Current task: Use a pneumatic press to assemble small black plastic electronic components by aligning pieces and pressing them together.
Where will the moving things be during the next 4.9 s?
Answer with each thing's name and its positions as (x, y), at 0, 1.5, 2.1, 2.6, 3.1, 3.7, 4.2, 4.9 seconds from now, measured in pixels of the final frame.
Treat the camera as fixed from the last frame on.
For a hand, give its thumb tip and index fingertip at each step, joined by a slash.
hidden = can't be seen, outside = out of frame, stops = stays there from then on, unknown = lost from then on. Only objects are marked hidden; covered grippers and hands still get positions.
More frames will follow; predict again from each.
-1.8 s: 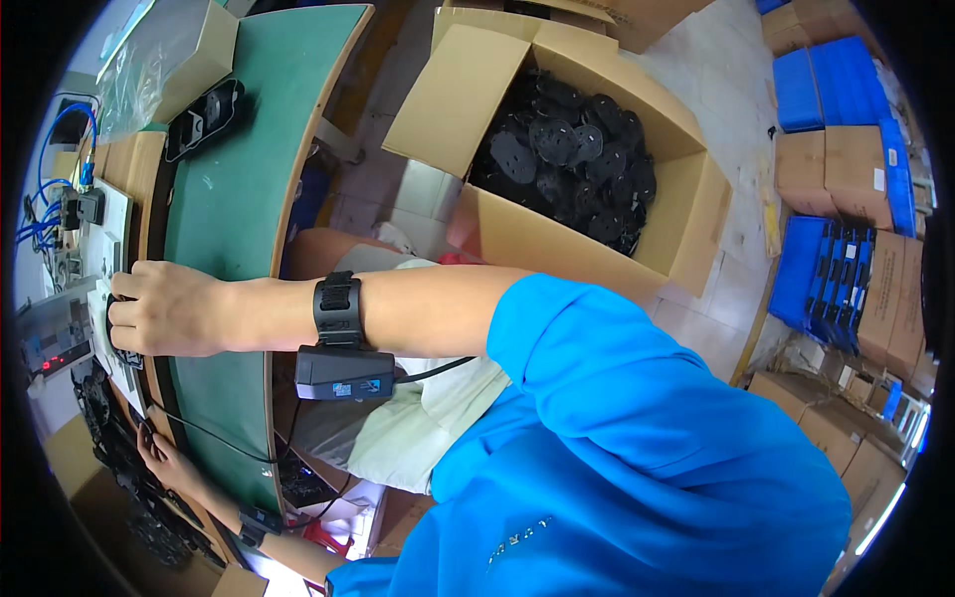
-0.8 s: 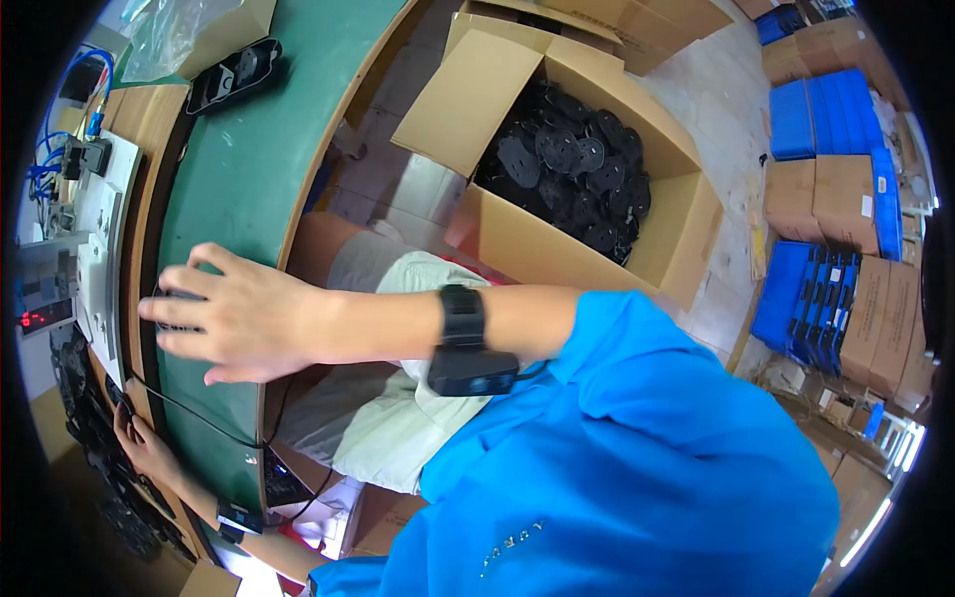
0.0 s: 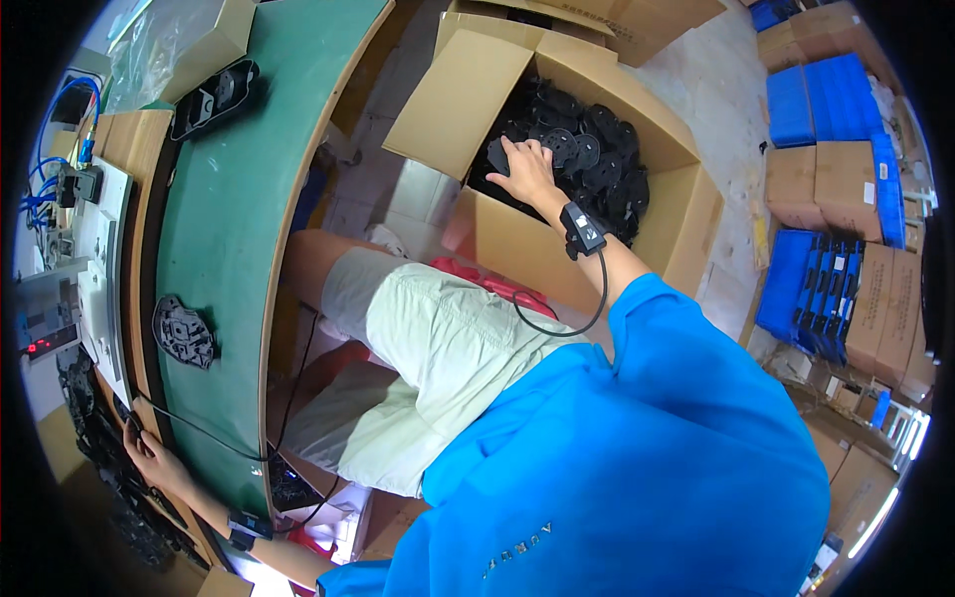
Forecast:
black plastic mouse base: hidden (548, 127) (544, 126) (540, 131) (513, 129) (229, 271) (93, 309) (93, 302)
right hand: (491, 173)/(502, 139) (519, 146)/(523, 129) (520, 153)/(519, 140) (532, 152)/(530, 137) (517, 184)/(506, 170) (304, 301)/(240, 313) (124, 290)/(99, 314) (120, 289)/(95, 309)

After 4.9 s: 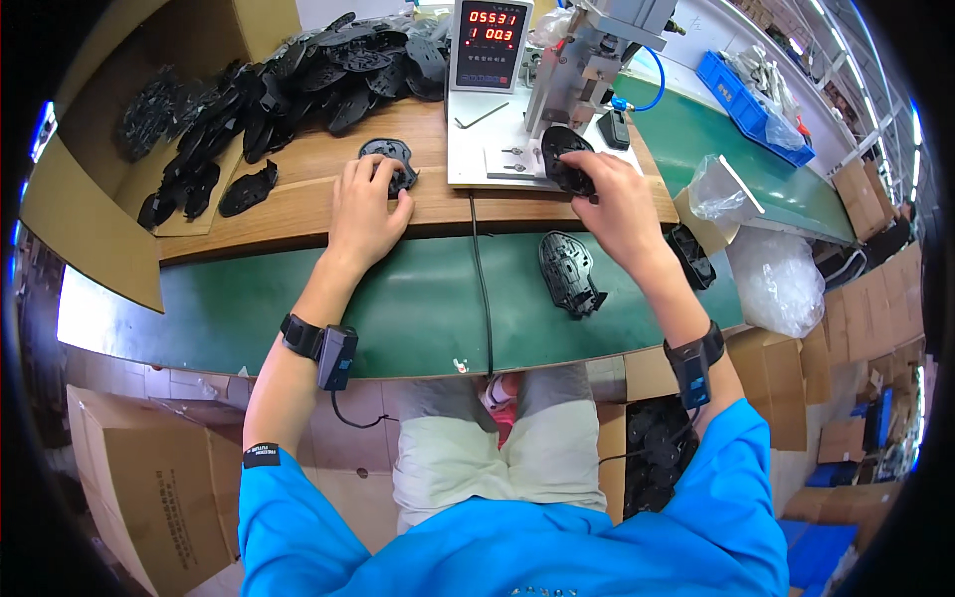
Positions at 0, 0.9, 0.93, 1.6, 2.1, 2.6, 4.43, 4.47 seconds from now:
black plastic mouse base: (569, 158) (568, 161) (568, 160) (566, 160) (567, 160) (568, 160) (587, 244) (585, 245)
left hand: (402, 193)/(397, 168) (395, 192)/(393, 161) (396, 192)/(393, 160) (394, 191)/(393, 160) (396, 192)/(395, 160) (395, 193)/(394, 161) (337, 165)/(342, 152) (342, 163)/(347, 149)

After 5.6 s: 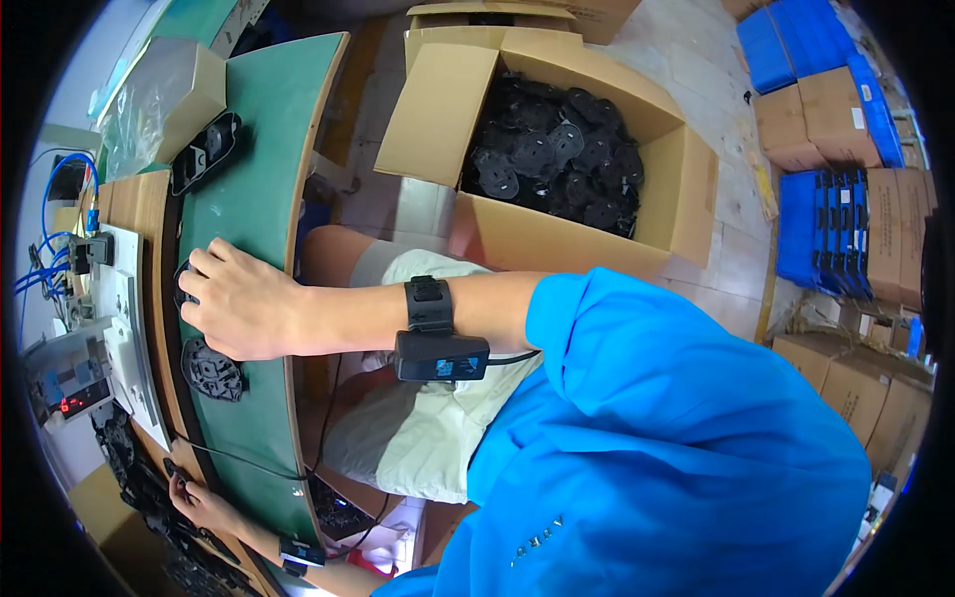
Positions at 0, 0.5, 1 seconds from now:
right hand: (210, 336)/(212, 317) (325, 263)/(324, 262) (559, 119)/(589, 114)

